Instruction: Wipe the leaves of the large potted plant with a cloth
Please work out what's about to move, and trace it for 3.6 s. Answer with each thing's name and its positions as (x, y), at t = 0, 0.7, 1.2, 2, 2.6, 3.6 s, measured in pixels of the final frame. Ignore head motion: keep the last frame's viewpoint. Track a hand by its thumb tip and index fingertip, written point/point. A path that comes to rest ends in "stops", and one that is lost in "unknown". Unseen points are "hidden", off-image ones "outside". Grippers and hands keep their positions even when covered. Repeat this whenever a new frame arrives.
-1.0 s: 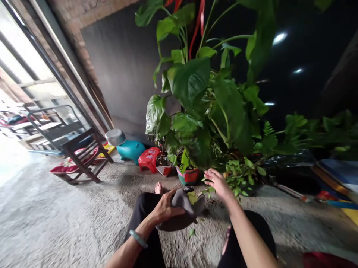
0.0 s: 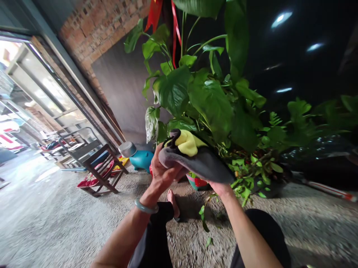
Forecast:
grey and yellow cloth: (193, 156) (210, 176) (207, 187) (190, 148) (198, 159) (197, 176)
left hand: (186, 161)/(176, 150) (210, 187)/(210, 158) (211, 193)/(211, 177) (196, 146)/(192, 142) (201, 167)/(195, 149) (196, 184)/(197, 166)
right hand: (208, 169)/(207, 168) (213, 169)/(214, 168) (213, 169)/(214, 168) (209, 170)/(211, 168) (213, 169)/(216, 165) (217, 169)/(221, 169)

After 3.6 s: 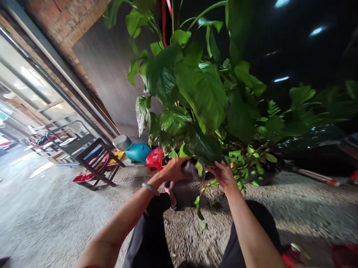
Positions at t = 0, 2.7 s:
grey and yellow cloth: (192, 169) (184, 178)
left hand: (191, 178)/(192, 159) (190, 178)/(190, 169)
right hand: (213, 162)/(217, 161) (197, 163)/(198, 165)

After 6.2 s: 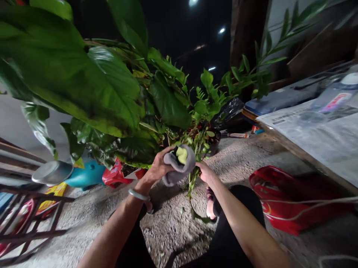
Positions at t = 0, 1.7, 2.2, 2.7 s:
grey and yellow cloth: hidden (187, 193) (186, 179) (190, 184)
right hand: (188, 159)/(189, 159) (190, 164)/(192, 166) (194, 162)/(193, 163) (193, 159)/(191, 163)

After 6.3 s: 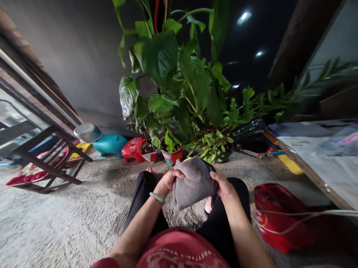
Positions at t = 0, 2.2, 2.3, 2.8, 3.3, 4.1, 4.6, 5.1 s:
grey and yellow cloth: (193, 182) (212, 133) (213, 138) (210, 154) (206, 144) (200, 163) (194, 179) (196, 178)
left hand: (181, 177)/(183, 168) (210, 144)/(206, 133) (211, 151)/(210, 141) (204, 161)/(208, 154) (204, 154)/(205, 147) (201, 160)/(201, 153) (192, 175)/(195, 169) (192, 171)/(194, 164)
right hand: (209, 173)/(205, 167) (214, 146)/(211, 147) (213, 146)/(211, 148) (212, 148)/(212, 149) stops

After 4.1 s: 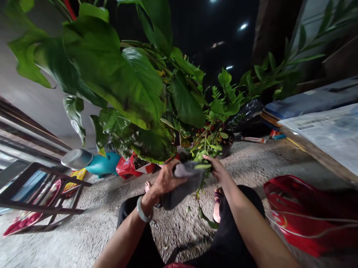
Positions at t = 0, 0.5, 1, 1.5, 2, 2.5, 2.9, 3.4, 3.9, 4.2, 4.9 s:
grey and yellow cloth: (186, 182) (181, 206) (183, 204) (184, 203) (195, 168) (196, 168) (196, 171) (189, 203) (187, 178) (186, 164) (154, 138)
left hand: (186, 178)/(185, 168) (177, 201)/(181, 191) (177, 195)/(178, 185) (182, 199)/(185, 191) (194, 178)/(194, 164) (196, 176)/(199, 163) (195, 175)/(198, 165) (193, 196)/(196, 187) unknown

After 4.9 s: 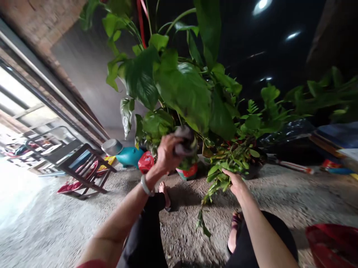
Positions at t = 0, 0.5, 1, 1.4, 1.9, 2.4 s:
grey and yellow cloth: (184, 141) (156, 138) (158, 132) (176, 144) (196, 172) (194, 192)
left hand: (184, 155)/(185, 146) (163, 145)/(151, 132) (159, 138)/(146, 128) (177, 150)/(168, 138) (191, 175)/(192, 165) (191, 195)/(195, 179)
right hand: (220, 170)/(224, 168) (221, 170)/(225, 169) (221, 170)/(224, 167) (221, 170)/(224, 168) (221, 170)/(224, 170) (226, 172)/(230, 174)

